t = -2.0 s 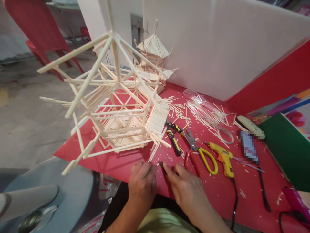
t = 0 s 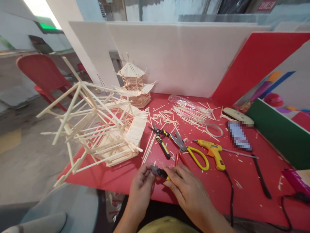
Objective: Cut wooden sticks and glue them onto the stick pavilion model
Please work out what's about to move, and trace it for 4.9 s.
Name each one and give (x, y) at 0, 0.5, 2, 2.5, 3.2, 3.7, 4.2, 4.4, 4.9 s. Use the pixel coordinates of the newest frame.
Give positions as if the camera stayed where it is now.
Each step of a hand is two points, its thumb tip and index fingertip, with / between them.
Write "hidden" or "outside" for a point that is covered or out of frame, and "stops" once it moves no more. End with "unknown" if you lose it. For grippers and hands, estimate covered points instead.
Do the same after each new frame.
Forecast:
yellow and black utility knife: (162, 173) (166, 173) (160, 175) (158, 175) (155, 162) stops
short wooden stick: (154, 165) (157, 165) (153, 167) (152, 168) (143, 167) (145, 168) (151, 166) (152, 168) (131, 172)
left hand: (158, 171)/(157, 173) (160, 173)/(159, 175) (156, 173)/(156, 182) (154, 173)/(154, 182) (144, 168)/(147, 174) (148, 174)/(151, 168) (152, 172)/(147, 159) (156, 172)/(152, 161) (134, 175)/(132, 173)
right hand: (168, 182)/(163, 168) (169, 181)/(163, 168) (166, 183)/(161, 170) (164, 182)/(159, 170) (161, 167)/(160, 155) (147, 170)/(147, 166) (148, 171)/(148, 175) (153, 168)/(152, 179) (140, 187)/(136, 189)

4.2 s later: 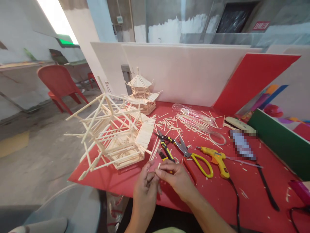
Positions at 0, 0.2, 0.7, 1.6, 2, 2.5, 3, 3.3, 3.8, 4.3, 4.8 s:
short wooden stick: (158, 168) (160, 170) (141, 171) (141, 161) (141, 161) stops
left hand: (159, 173)/(154, 162) (163, 174)/(159, 164) (145, 174)/(142, 173) (138, 155)/(140, 163) (137, 152)/(135, 151) (134, 152)/(135, 153) (137, 151)/(136, 155) stops
right hand: (156, 172)/(156, 177) (161, 169)/(159, 180) (149, 186)/(146, 187) (149, 168)/(145, 169) (147, 169)/(144, 170) (147, 171)/(143, 169) (149, 171)/(144, 169) (150, 169)/(145, 170) (152, 169)/(148, 167) stops

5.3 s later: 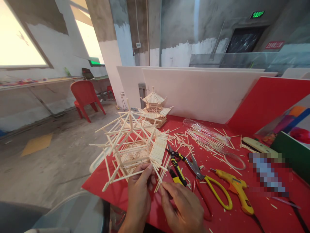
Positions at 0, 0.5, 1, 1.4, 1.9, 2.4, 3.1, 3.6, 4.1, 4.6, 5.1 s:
yellow and black utility knife: (176, 179) (176, 179) (176, 179) (176, 179) (176, 179) (176, 179) (176, 179) (176, 179) (176, 179) (176, 179) (183, 186)
short wooden stick: (158, 175) (160, 178) (161, 179) (162, 179) (162, 179) (162, 179) (161, 179) (160, 179) (161, 179) (155, 180) (164, 199)
left hand: (153, 165)/(151, 169) (154, 165)/(151, 168) (154, 165)/(153, 168) (154, 165)/(153, 168) (154, 166)/(153, 170) (154, 166)/(153, 169) (155, 166)/(154, 167) (153, 163)/(151, 168) (153, 163)/(151, 168) (154, 181)/(151, 175) (166, 189)/(166, 192)
right hand: (167, 189)/(163, 185) (165, 191)/(162, 183) (160, 171)/(159, 181) (159, 171)/(157, 177) (159, 172)/(158, 178) (159, 171)/(158, 177) (158, 172)/(156, 177) (158, 172)/(158, 178) (159, 171)/(156, 175) (158, 189)/(155, 193) (183, 189)/(184, 183)

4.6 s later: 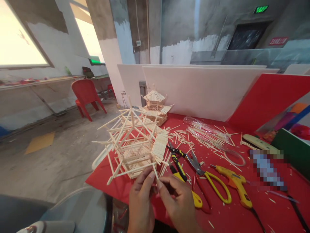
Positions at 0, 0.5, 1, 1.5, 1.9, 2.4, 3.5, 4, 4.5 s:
yellow and black utility knife: (186, 188) (182, 180) (186, 176) (200, 201) (193, 199) (191, 198) stops
short wooden stick: (156, 174) (165, 192) (173, 188) (179, 191) (179, 191) (179, 192) (178, 190) stops
scissors with yellow and red handles: (204, 176) (204, 176) (204, 176) (208, 186) (205, 178) stops
left hand: (155, 174)/(152, 170) (167, 183)/(167, 186) (173, 189)/(176, 193) (175, 195)/(177, 195) (175, 195)/(179, 195) (174, 199)/(178, 194) (174, 193)/(179, 195) (173, 192)/(179, 193) (173, 193)/(180, 196)
right hand: (159, 183)/(155, 186) (183, 183)/(184, 177) (193, 188)/(190, 175) (202, 206)/(193, 200) (204, 213)/(195, 198) (205, 216)/(195, 200) (203, 213)/(195, 199) (204, 214)/(195, 198) (206, 215)/(194, 198)

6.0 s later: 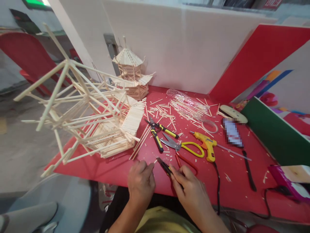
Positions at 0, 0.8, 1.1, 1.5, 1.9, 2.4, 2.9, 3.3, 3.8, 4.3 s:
right hand: (174, 176)/(169, 166) (172, 173)/(167, 168) (173, 176)/(168, 166) (171, 183)/(165, 170) (169, 181)/(165, 171) (167, 179)/(163, 169) (174, 178)/(169, 167) stops

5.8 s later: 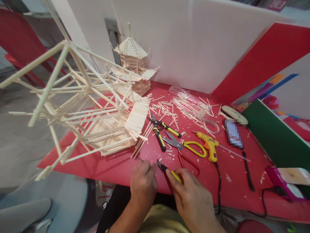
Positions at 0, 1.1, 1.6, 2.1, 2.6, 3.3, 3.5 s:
right hand: (176, 185)/(165, 171) (178, 180)/(170, 167) (179, 180)/(170, 168) (183, 181)/(170, 166) (176, 175)/(169, 166) (179, 185)/(167, 171) (181, 185)/(167, 171)

